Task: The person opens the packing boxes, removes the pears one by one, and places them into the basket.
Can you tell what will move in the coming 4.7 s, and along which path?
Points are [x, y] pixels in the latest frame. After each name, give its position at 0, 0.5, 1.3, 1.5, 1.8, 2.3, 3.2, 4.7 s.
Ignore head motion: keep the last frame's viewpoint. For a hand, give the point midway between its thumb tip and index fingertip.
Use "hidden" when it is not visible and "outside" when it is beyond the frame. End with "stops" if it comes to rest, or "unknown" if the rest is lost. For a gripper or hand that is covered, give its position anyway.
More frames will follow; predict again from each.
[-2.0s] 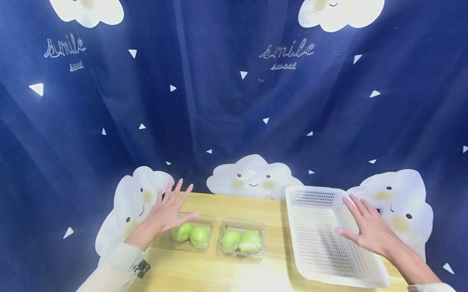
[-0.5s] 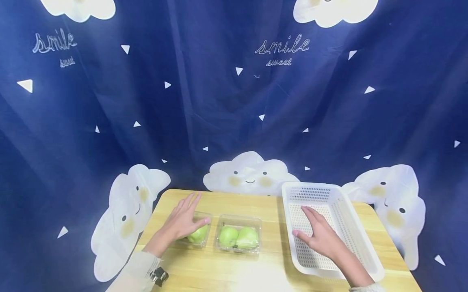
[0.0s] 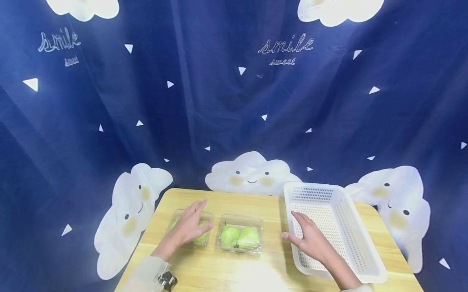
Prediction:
clear plastic box with two green pears: [241, 234] [241, 234] [241, 234] [241, 234] [241, 234] [241, 234] [244, 234] [253, 232]
left hand: [207, 212] [209, 216] [212, 221] [212, 222] [212, 224] [215, 227] [217, 233] [232, 239]
right hand: [288, 223] [281, 223] [271, 231] [269, 234] [264, 240] [249, 252] [242, 254] [246, 252]

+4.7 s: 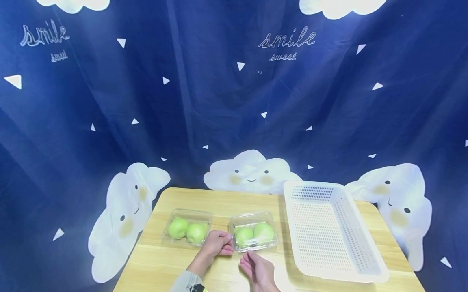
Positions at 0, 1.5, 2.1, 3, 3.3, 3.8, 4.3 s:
left hand: [231, 240] [235, 242] [234, 243] [236, 245] stops
right hand: [246, 253] [250, 255] [255, 252] [256, 249] stops

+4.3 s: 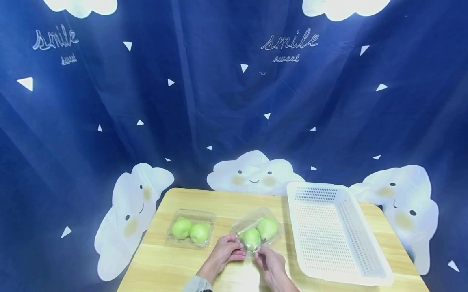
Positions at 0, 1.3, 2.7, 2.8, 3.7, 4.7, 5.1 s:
left hand: [241, 246] [243, 248] [236, 241] [234, 240] [229, 239] [234, 252] [241, 254]
right hand: [257, 248] [256, 245] [250, 253] [249, 252] [252, 259] [275, 249] [275, 248]

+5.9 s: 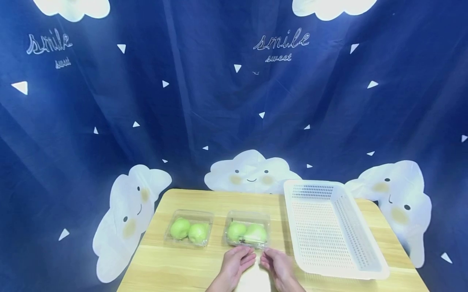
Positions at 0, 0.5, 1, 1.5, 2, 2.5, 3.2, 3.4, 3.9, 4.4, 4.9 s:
left hand: [248, 250] [251, 249] [246, 247] [243, 244] stops
right hand: [262, 252] [256, 254] [253, 256] [249, 258] [257, 253] [267, 244] [262, 244] stops

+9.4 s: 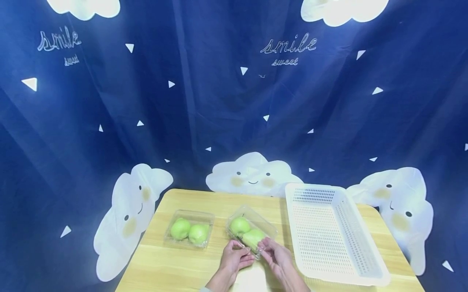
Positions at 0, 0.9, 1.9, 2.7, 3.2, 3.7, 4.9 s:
left hand: [245, 249] [246, 256] [246, 257] [247, 259] [247, 259] [248, 259] [232, 255]
right hand: [265, 242] [268, 235] [273, 222] [268, 222] [268, 223] [267, 229] [272, 233]

